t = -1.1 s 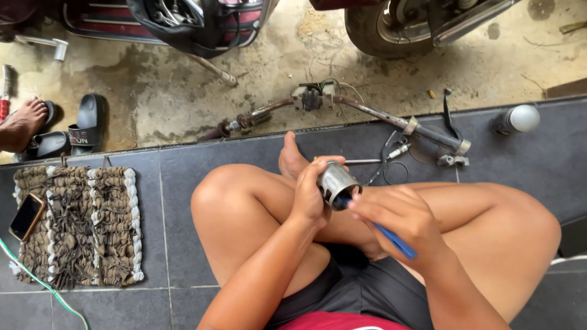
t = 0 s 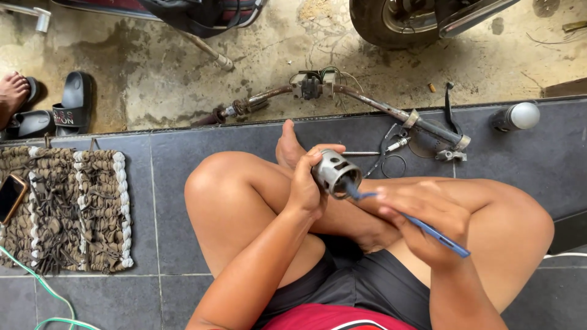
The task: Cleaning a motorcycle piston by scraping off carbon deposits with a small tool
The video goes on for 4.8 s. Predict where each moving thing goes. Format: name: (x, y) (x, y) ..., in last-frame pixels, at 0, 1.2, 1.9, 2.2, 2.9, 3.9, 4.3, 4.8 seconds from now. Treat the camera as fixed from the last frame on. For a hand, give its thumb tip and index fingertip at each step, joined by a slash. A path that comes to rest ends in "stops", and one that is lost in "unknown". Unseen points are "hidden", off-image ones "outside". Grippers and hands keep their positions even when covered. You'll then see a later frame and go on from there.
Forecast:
blue toothbrush: (407, 218) (379, 221) (385, 229) (389, 222) (392, 219) (376, 216) (381, 223) (373, 226)
left hand: (320, 149)/(337, 146) (318, 143)/(336, 143) (333, 159)/(347, 150) (335, 148)/(338, 160) (334, 146)/(342, 146) (329, 149)/(334, 133) (322, 152)/(335, 139) (321, 148)/(336, 142)
right hand: (375, 205)/(371, 200) (362, 209)/(352, 202) (368, 211)/(356, 204) (373, 208)/(360, 205) (369, 206)/(358, 199) (359, 204)/(353, 195) (358, 207)/(353, 201) (361, 209)/(345, 202)

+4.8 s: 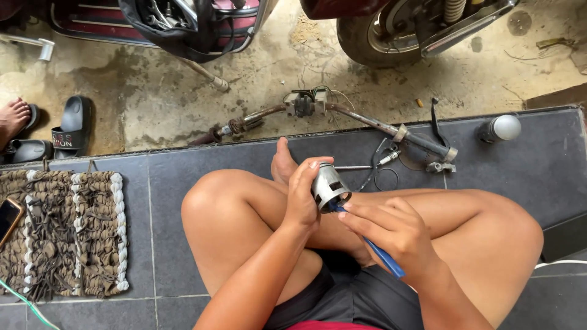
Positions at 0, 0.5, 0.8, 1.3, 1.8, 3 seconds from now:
left hand: (314, 164)/(329, 158) (329, 163)/(334, 157) (330, 166)/(335, 165) (317, 164)/(329, 159) (308, 166)/(328, 156) (319, 164)/(333, 164)
right hand: (353, 222)/(338, 216) (363, 224)/(343, 214) (359, 234)/(344, 216) (355, 217)/(342, 210) (351, 223)/(341, 217) (361, 231)/(346, 220)

